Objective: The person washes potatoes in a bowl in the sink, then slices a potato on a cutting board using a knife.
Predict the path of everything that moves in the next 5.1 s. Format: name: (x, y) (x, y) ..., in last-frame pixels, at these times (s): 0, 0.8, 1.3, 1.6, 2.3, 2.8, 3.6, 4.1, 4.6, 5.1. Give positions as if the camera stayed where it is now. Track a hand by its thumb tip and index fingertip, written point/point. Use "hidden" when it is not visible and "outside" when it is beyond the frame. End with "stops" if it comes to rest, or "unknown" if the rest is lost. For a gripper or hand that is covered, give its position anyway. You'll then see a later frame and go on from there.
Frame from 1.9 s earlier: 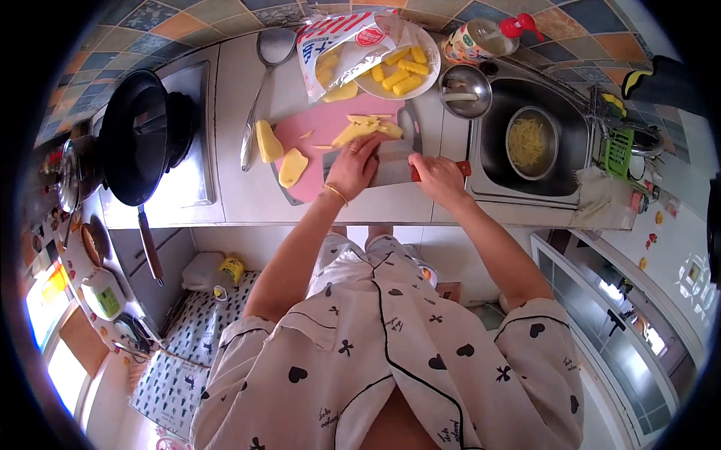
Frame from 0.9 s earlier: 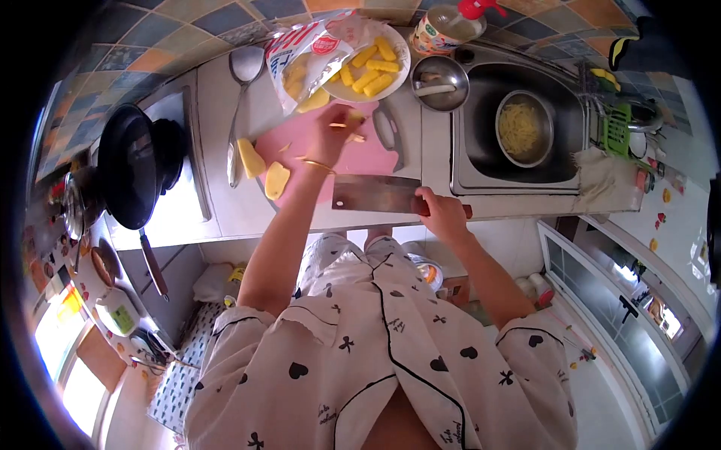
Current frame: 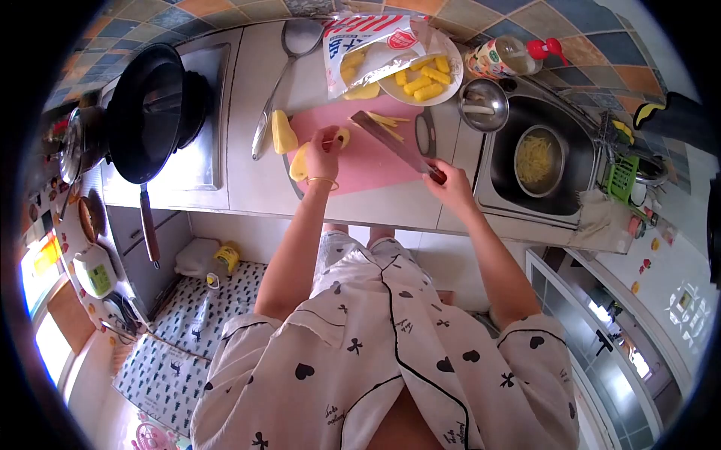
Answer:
cleaver with red-brown handle: (394, 145) (401, 165) (396, 166) (409, 169) (421, 177) (432, 180) (399, 161) (409, 161) (402, 168) (392, 174)
small thin potato slice: (341, 137) (374, 162) (374, 158) (376, 158) (329, 133) stops
large oval potato slice: (362, 91) (362, 91) (362, 91) (362, 91) (371, 89) (365, 107) (366, 164) (356, 168) (366, 173) (368, 169)
left hand: (341, 140)/(339, 130) (364, 172)/(364, 165) (372, 173)/(377, 162) (372, 163)/(372, 148) (362, 102)/(364, 82) (362, 118)/(362, 113) (358, 174)/(341, 161) (362, 174)/(353, 170) (365, 201)/(365, 189) (375, 184)/(374, 175)
right hand: (425, 176)/(427, 167) (428, 195)/(428, 181) (421, 194)/(420, 180) (425, 194)/(425, 180) (434, 208)/(435, 195) (444, 211)/(443, 196) (424, 192)/(421, 179) (435, 194)/(432, 181) (430, 195)/(430, 185) (416, 198)/(422, 188)

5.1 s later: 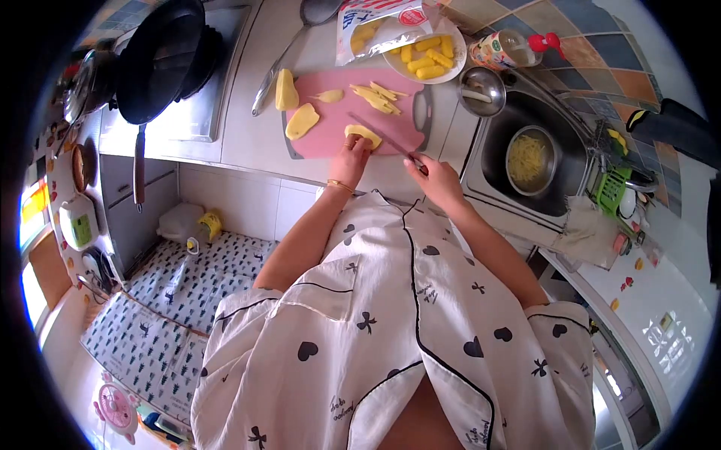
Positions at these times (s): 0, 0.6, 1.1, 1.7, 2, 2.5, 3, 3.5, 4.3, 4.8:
right hand: (406, 165)/(413, 158) (399, 154)/(410, 150) (398, 147)/(406, 147) (406, 155)/(412, 154) (406, 155)/(413, 153) (402, 155)/(409, 153) (406, 153)/(411, 152) (403, 157)/(410, 155) stops

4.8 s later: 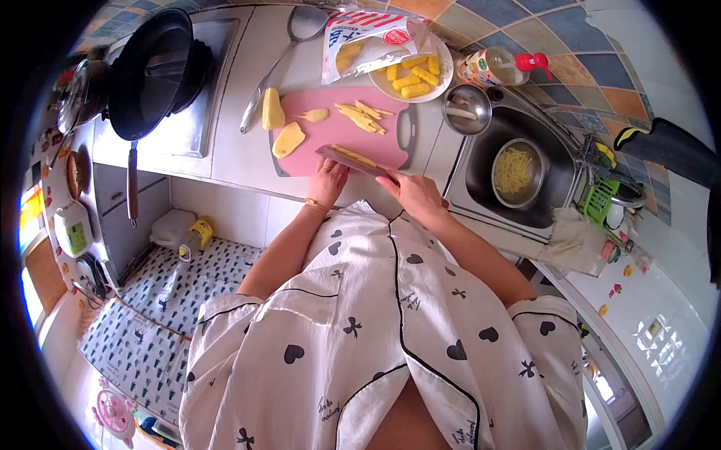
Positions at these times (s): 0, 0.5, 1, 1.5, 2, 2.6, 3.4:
cleaver with red-brown handle: (358, 164) (354, 144) (359, 170) (353, 151) (355, 164) (356, 167) (380, 158)
large oval potato slice: (349, 156) (346, 157) (349, 160) (345, 158) (348, 161) (350, 162) (376, 138)
left hand: (344, 172)/(346, 161) (344, 175)/(349, 164) (342, 180)/(346, 170) (340, 182)/(349, 166) (338, 187)/(348, 169) (340, 186)/(347, 168) (322, 155)/(319, 145)
right hand: (380, 181)/(389, 176) (378, 164)/(387, 174) (383, 186)/(390, 183) (372, 166)/(380, 170) (382, 181)/(387, 180) (378, 183)/(386, 179) (402, 182)/(415, 153)

